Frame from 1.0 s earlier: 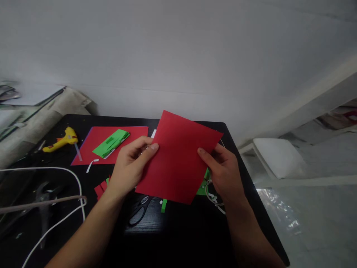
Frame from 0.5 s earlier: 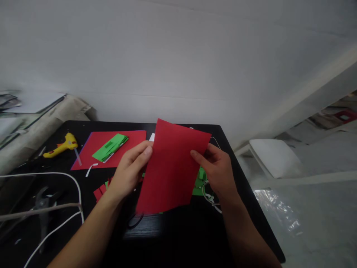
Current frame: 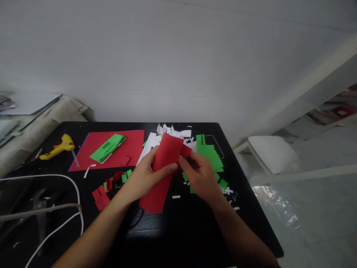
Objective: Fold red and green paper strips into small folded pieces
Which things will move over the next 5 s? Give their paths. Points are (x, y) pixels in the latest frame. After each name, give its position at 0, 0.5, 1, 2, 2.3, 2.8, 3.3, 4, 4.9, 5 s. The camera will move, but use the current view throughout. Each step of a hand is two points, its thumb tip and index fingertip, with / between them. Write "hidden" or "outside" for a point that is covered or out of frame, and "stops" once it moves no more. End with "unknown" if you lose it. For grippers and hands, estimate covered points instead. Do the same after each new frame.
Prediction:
red paper sheet: (163, 171) (161, 175) (157, 177) (157, 188) (155, 191) stops
left hand: (177, 163)/(173, 151) (178, 169)/(171, 153) (173, 159)/(171, 154) (171, 166)/(169, 166) (171, 169)/(167, 171) (173, 170)/(167, 171) (174, 171)/(167, 172) (173, 167)/(167, 172) (175, 172)/(169, 158) (175, 173)/(168, 158)
right hand: (175, 157)/(173, 158) (179, 154)/(182, 154) (176, 157)/(179, 153) (175, 169)/(178, 161) (173, 174)/(177, 165) (173, 175)/(177, 167) (173, 177)/(178, 168) (172, 177)/(177, 165) (171, 180)/(177, 170) (172, 180)/(177, 170)

